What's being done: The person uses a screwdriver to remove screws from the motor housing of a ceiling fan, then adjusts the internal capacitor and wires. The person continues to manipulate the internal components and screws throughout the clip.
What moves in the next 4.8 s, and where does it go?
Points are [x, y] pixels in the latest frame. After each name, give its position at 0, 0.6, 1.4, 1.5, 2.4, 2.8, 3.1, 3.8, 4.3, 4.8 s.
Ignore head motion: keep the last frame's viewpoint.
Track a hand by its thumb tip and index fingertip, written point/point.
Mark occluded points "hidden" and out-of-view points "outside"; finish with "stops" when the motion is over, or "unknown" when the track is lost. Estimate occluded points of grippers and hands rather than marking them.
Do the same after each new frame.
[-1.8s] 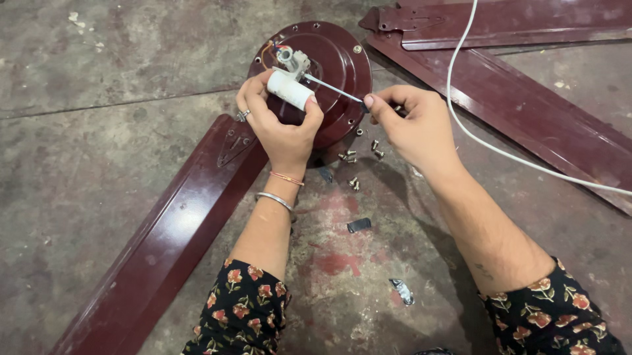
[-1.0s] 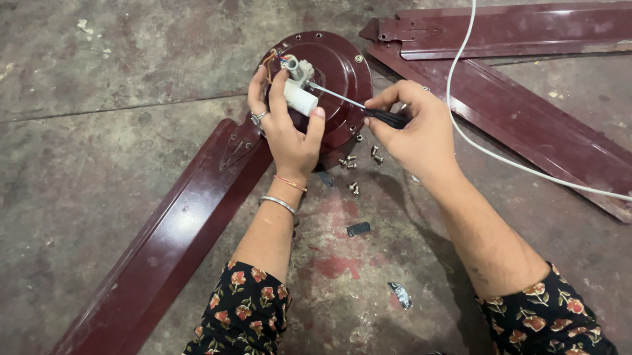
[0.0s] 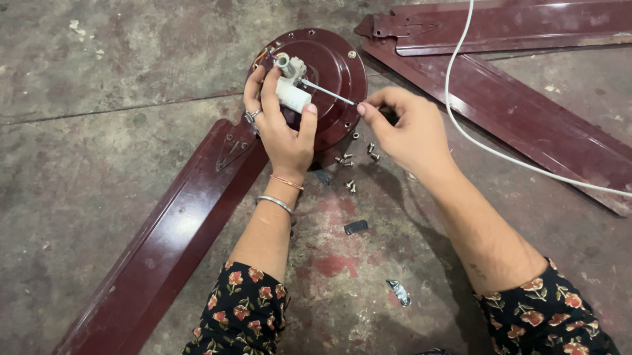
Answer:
black-handled screwdriver: [354, 105] [355, 105] [354, 106] [357, 107] [360, 109] [378, 49] [348, 41] [340, 50] [340, 44] [334, 45]
white cylindrical capacitor: [291, 96] [294, 96] [293, 97] [293, 97] [296, 100] [294, 97] [294, 97] [296, 95] [298, 93] [290, 83]
left hand: [310, 107]/[276, 69] [310, 107]/[277, 69] [310, 106]/[276, 70] [308, 106]/[276, 69] [315, 109]/[273, 67] [315, 106]/[268, 65] [315, 106]/[265, 63] [320, 99]/[280, 61] [317, 99]/[288, 63] [315, 86]/[276, 52]
right hand: [361, 110]/[369, 105] [357, 118]/[371, 103] [358, 108]/[368, 103] [353, 120]/[370, 103] [363, 132]/[366, 122] [351, 91]/[356, 80] [318, 74]/[342, 76] [324, 79]/[340, 83] [323, 70]/[343, 76] [316, 64]/[318, 59]

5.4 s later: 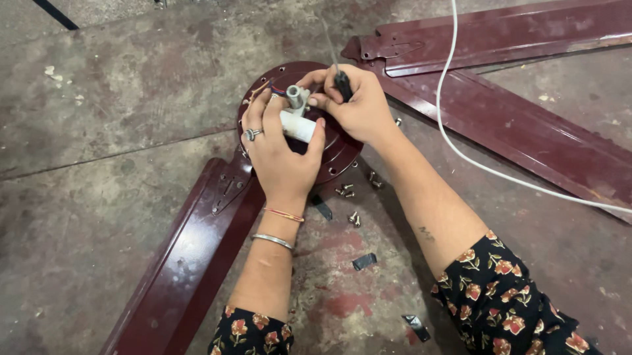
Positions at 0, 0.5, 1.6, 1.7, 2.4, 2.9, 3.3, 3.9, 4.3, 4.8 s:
black-handled screwdriver: [337, 68] [350, 62] [326, 79] [324, 80] [342, 70] [317, 84] [327, 77] [330, 74] [328, 75] [340, 70]
left hand: [321, 122]/[281, 97] [330, 122]/[295, 94] [323, 131]/[292, 95] [324, 130]/[292, 95] [321, 128]/[280, 84] [318, 121]/[275, 79] [321, 128]/[275, 83] [313, 134]/[262, 86] [312, 132]/[259, 99] [318, 133]/[271, 96]
right hand: [316, 100]/[337, 100] [327, 104]/[353, 98] [323, 108]/[334, 102] [326, 109]/[336, 105] [320, 115]/[348, 106] [318, 112]/[334, 105] [317, 118]/[337, 105] [306, 113]/[335, 112] [308, 111]/[331, 111] [315, 110]/[327, 103]

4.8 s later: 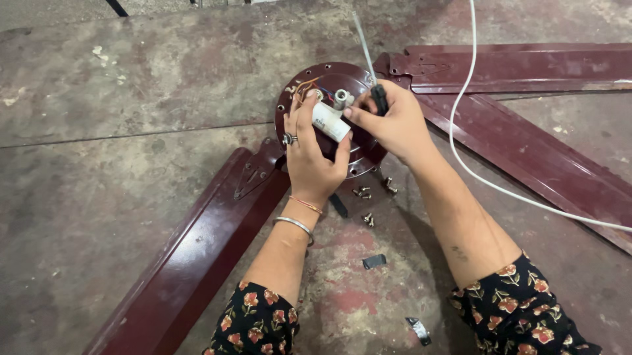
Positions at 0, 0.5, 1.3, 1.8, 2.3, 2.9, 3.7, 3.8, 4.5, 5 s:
black-handled screwdriver: [374, 80] [371, 87] [387, 137] [420, 125] [421, 121] [406, 119] [410, 124] [412, 124] [395, 131] [404, 114]
round maroon fan motor housing: [333, 119] [332, 122] [333, 124] [335, 119] [336, 120] [336, 116] [340, 107] stops
white cylindrical capacitor: [330, 122] [313, 124] [329, 119] [329, 112] [328, 111] [326, 108] [329, 95] stops
left hand: [347, 135]/[311, 95] [332, 135]/[289, 91] [333, 155]/[302, 132] [320, 161]/[279, 140] [320, 157]/[280, 140] [363, 164]/[288, 143] [353, 159]/[277, 127] [355, 162]/[279, 132] [348, 156]/[297, 145] [354, 158]/[297, 144]
right hand: [346, 113]/[358, 109] [359, 112]/[368, 92] [373, 151]/[383, 127] [389, 141]/[400, 144] [389, 138]/[406, 141] [383, 131]/[395, 139] [384, 135]/[398, 143] [385, 136]/[399, 146] [372, 146]/[385, 152] [401, 134]/[421, 116]

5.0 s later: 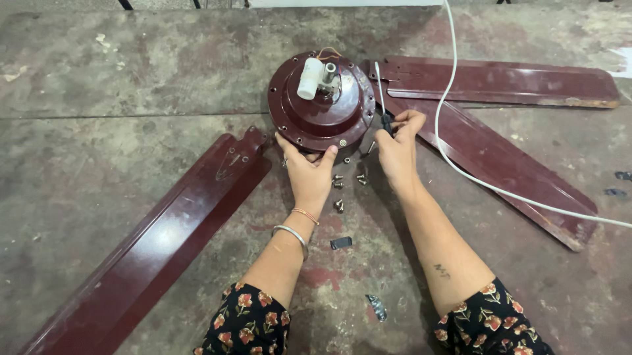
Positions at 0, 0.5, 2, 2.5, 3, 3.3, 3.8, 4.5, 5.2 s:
black-handled screwdriver: [383, 109] [386, 100] [369, 123] [353, 114] stops
left hand: [333, 148]/[278, 131] [338, 147]/[278, 117] [339, 149]/[287, 111] stops
right hand: [379, 129]/[398, 113] [399, 101]/[407, 90] [368, 117]/[392, 92] [342, 115]/[352, 91] [365, 91]/[363, 69] [360, 97]/[370, 84] [355, 105]/[368, 90] [359, 100]/[369, 89] [370, 90]/[375, 76]

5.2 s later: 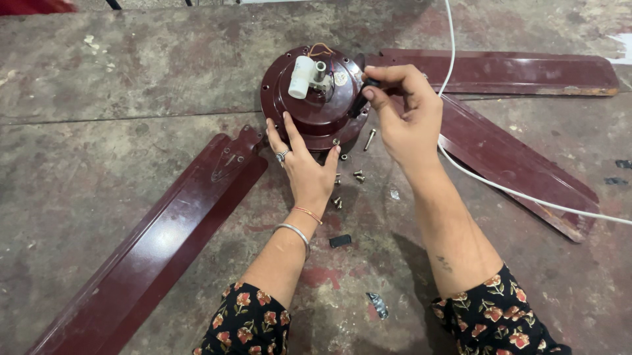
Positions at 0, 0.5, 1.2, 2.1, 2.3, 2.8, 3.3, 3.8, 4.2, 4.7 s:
black-handled screwdriver: [354, 113] [358, 113] [357, 113] [358, 114] [359, 109] [354, 107] [433, 187] [446, 191] [427, 167] [427, 167]
long metal bolt: [369, 139] [369, 139] [369, 139] [369, 139] [369, 139] [369, 139] [369, 139] [383, 151] [395, 152] hidden
short metal screw: hidden hidden hidden hidden hidden hidden hidden [340, 195] [340, 195] [345, 173]
left hand: [339, 147]/[282, 113] [338, 147]/[281, 112] [339, 147]/[280, 114] [337, 148]/[279, 114] [338, 148]/[280, 114] [340, 147]/[282, 114] [328, 148]/[280, 119] [324, 174]/[324, 152] [353, 201]/[348, 172] [340, 175]/[340, 156]
right hand: [366, 89]/[371, 74] [367, 87]/[372, 69] [367, 87]/[373, 65] [364, 97]/[366, 74] [350, 117]/[366, 82] [349, 116]/[350, 80] [388, 157]/[382, 131] [382, 152]/[381, 144] [393, 151]/[395, 145] [374, 162]/[376, 151]

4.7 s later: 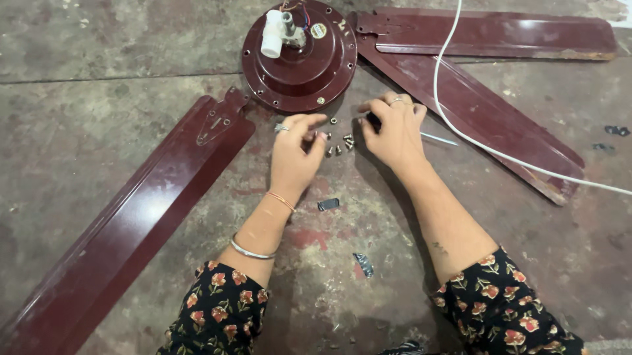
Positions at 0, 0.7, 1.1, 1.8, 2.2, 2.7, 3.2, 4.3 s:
short metal screw: [328, 135] [325, 132] [322, 121] [319, 117] [325, 125] hidden hidden hidden
short metal screw: [349, 138] [347, 128] [343, 122] [340, 113] [336, 125] hidden hidden hidden
short metal screw: hidden [344, 145] [344, 145] [344, 145] [344, 145] [344, 145] [346, 146] [334, 130]
left hand: [323, 137]/[323, 117] [321, 126]/[321, 109] [319, 124]/[318, 113] [314, 121]/[314, 114] [328, 126]/[320, 132] [326, 155]/[333, 142] [328, 137]/[330, 131] [335, 138]/[328, 113]
right hand: [361, 123]/[362, 111] [353, 132]/[354, 124] [343, 128]/[341, 117] [344, 118]/[347, 108] [334, 130]/[334, 121] [377, 110]/[375, 103] [351, 155]/[346, 140] [344, 132]/[344, 124]

